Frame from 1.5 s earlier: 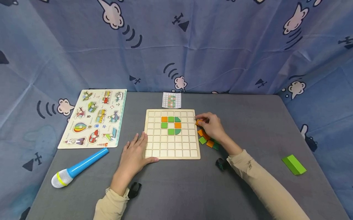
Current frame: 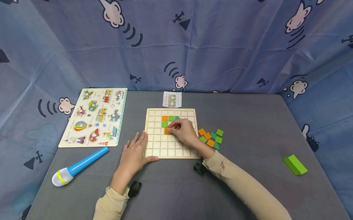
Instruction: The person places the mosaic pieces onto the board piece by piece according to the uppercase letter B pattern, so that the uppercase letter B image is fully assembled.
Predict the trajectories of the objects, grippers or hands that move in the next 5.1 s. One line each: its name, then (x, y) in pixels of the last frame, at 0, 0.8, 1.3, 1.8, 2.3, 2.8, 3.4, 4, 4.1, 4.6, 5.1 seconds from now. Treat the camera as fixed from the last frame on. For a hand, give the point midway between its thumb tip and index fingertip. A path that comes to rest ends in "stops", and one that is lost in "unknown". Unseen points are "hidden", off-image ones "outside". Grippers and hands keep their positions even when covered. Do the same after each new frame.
green square tile: (204, 139) (204, 139) (204, 139) (204, 139) (204, 139) (204, 139) (202, 138) (201, 137) (202, 137) (194, 131) (175, 134)
right hand: (173, 129) (171, 129) (175, 132) (189, 131) (201, 132) (209, 136) (207, 132) (207, 135) (207, 134) (200, 130) (183, 133)

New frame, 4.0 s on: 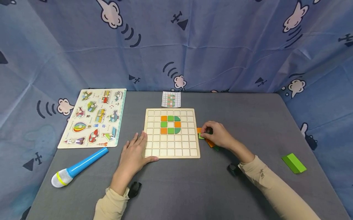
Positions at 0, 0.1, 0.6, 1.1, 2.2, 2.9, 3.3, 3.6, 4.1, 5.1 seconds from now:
green square tile: (201, 136) (201, 136) (194, 131) (174, 134) (163, 137) stops
orange square tile: (199, 130) (199, 130) (199, 130) (199, 130) (199, 130) (199, 130) (199, 130) (200, 131) (203, 127) (183, 130)
right hand: (207, 135) (206, 134) (199, 130) (182, 133) (170, 137) (191, 130) (203, 128) (206, 130) (209, 126) (187, 131)

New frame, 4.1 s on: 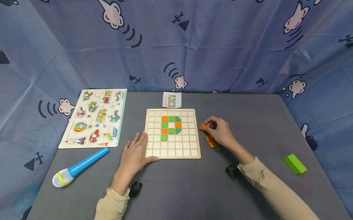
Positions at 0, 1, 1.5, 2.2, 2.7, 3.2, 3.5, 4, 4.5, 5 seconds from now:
orange square tile: (204, 127) (184, 131) (172, 138) stops
teal quarter-circle tile: (214, 135) (214, 135) (214, 135) (214, 135) (214, 135) (214, 135) (214, 135) (214, 135) (214, 133) (203, 131)
right hand: (209, 126) (188, 132) (177, 136) (178, 136) (189, 135) (205, 133) (213, 133) (218, 134) (217, 133) (206, 132)

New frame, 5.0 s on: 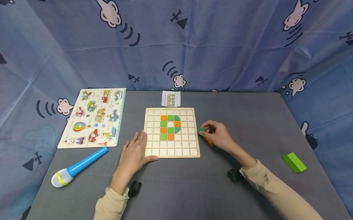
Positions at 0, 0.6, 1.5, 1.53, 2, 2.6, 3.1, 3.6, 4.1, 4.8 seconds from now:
teal quarter-circle tile: (202, 130) (185, 133) (177, 137) stops
green square tile: (221, 133) (221, 133) (221, 133) (221, 133) (221, 133) (221, 133) (223, 133) (224, 133) (225, 134) (207, 134)
right hand: (205, 131) (190, 134) (183, 136) (183, 136) (183, 136) (191, 137) (208, 135) (222, 135) (226, 134) (211, 133)

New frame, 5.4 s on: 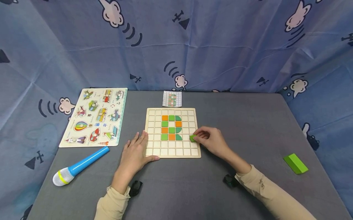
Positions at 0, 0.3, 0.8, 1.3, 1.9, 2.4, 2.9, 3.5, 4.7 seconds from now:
green square tile: (192, 139) (187, 144) (184, 144) (179, 144) stops
teal quarter-circle tile: (218, 146) (218, 146) (218, 146) (218, 146) (218, 146) (219, 146) (219, 145) (219, 142) (210, 143)
orange square tile: (210, 137) (210, 137) (210, 137) (210, 137) (210, 137) (213, 138) (216, 138) (224, 141) hidden
right hand: (199, 137) (193, 142) (190, 142) (185, 143) (190, 143) (204, 140) (213, 143) (220, 142) (212, 144)

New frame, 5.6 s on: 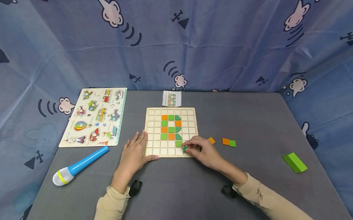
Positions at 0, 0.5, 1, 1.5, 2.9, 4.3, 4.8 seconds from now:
teal quarter-circle tile: (185, 149) (179, 151) (178, 151) (179, 150) (179, 150) hidden hidden
orange square tile: (212, 141) (212, 141) (212, 141) (212, 141) (213, 142) (173, 149) (171, 151)
right hand: (190, 148) (185, 149) (184, 149) (189, 146) (214, 143) (181, 148) (178, 150)

